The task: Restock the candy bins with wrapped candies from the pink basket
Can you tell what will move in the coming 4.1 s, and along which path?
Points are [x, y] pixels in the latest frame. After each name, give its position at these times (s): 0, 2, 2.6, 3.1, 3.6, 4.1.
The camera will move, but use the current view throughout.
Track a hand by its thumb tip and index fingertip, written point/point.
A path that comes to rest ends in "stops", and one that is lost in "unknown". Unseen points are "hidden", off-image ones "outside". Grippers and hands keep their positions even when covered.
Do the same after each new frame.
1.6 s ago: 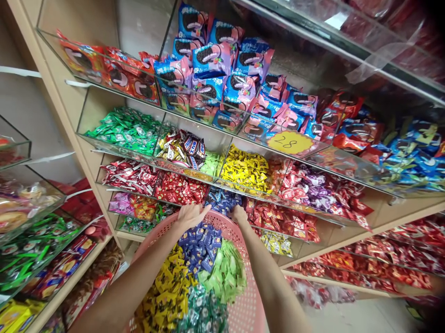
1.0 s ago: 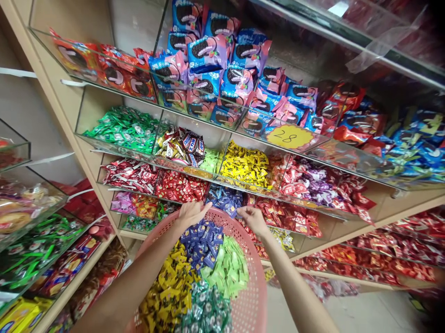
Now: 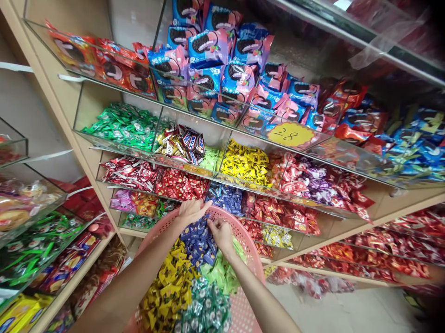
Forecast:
pink plastic basket of candies: [199, 278] [200, 272] [197, 278] [197, 278] [197, 277] [196, 267]
right hand: [211, 220]/[214, 230] [238, 191]/[238, 192] [215, 232]/[215, 240] [198, 236]/[199, 234] [237, 203]/[237, 202] [235, 202]/[237, 199]

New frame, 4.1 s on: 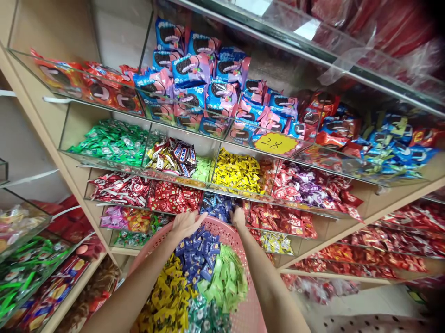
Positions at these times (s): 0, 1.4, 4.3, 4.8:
pink plastic basket of candies: [193, 286] [195, 293] [169, 304] [175, 292]
left hand: [206, 214]/[196, 220] [206, 215]/[196, 220] [183, 216]/[182, 229] [188, 215]/[184, 218]
right hand: [231, 211]/[233, 208] [235, 210]/[235, 212] [240, 225]/[237, 220] [233, 207]/[232, 206]

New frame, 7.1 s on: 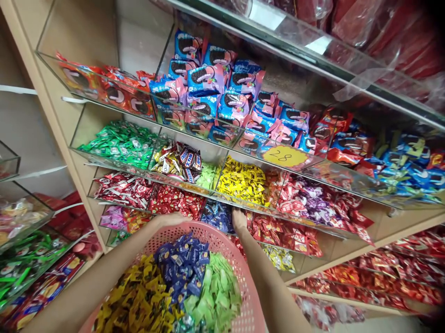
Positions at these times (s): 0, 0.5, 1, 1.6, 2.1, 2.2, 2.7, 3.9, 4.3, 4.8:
pink plastic basket of candies: [177, 294] [178, 301] [173, 309] [175, 302] [177, 295] [177, 296] [177, 298] [173, 304] [175, 304] [175, 300]
blue wrapped candy: hidden [226, 229] [192, 245] hidden hidden hidden hidden hidden hidden hidden

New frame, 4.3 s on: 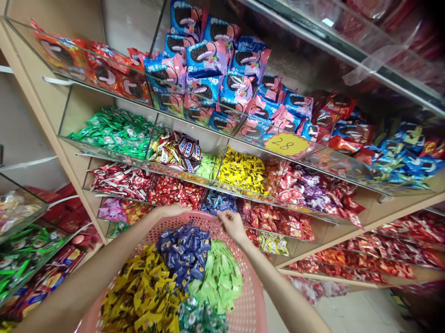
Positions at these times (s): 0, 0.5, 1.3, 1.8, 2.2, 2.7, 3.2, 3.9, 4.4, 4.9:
pink plastic basket of candies: [178, 287] [178, 283] [181, 277] [179, 280] [178, 282] [177, 284] [176, 286] [180, 283] [183, 267] [183, 274]
small bunch of blue wrapped candies: hidden hidden hidden [217, 222] [215, 229] [211, 230] hidden hidden hidden hidden
left hand: [194, 209]/[191, 216] [194, 208]/[187, 217] [193, 208]/[190, 215] [195, 208]/[193, 216] [195, 208]/[191, 216] [194, 209]/[193, 214] [194, 208]/[189, 216] [194, 209]/[186, 219] [193, 209]/[181, 215] [194, 208]/[182, 216]
right hand: [216, 214]/[215, 223] [227, 210]/[223, 202] [235, 212]/[234, 203] [219, 228]/[217, 222] [213, 231]/[216, 237] [211, 229]/[211, 226] [269, 287]/[269, 276] [242, 218]/[240, 211] unknown

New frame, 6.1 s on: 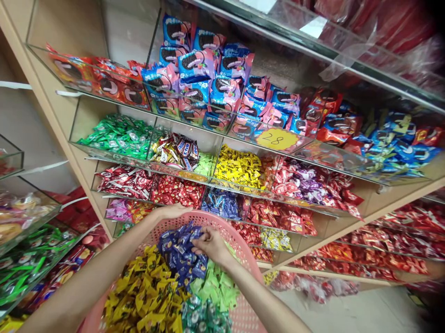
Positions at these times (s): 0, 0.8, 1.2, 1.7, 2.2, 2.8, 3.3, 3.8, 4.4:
pink plastic basket of candies: [179, 286] [168, 290] [166, 289] [165, 287] [164, 286] [163, 288] [162, 286] [164, 285] [164, 282]
left hand: [194, 209]/[189, 218] [176, 212]/[172, 224] [173, 212]/[172, 221] [172, 211]/[173, 219] [170, 210]/[170, 219] [169, 211]/[166, 223] [165, 212]/[161, 224] [166, 211]/[165, 221] [169, 208]/[168, 220]
right hand: [192, 241]/[199, 234] [219, 206]/[226, 198] [217, 203]/[221, 200] [217, 205]/[223, 203] [221, 203]/[221, 203] [229, 194]/[228, 198] [212, 185]/[213, 185] [222, 196]/[224, 200] [217, 205]/[220, 201]

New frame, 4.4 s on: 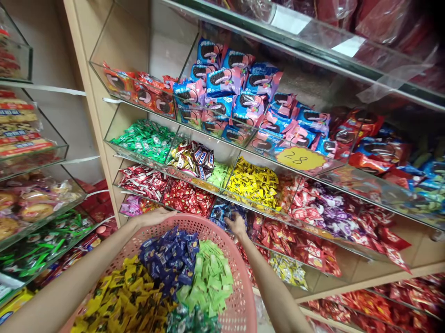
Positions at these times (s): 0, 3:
pink plastic basket of candies: [162, 290] [150, 294]
left hand: [179, 213]/[175, 225] [164, 215]/[156, 228]
right hand: [226, 218]/[230, 213] [217, 221]/[211, 215]

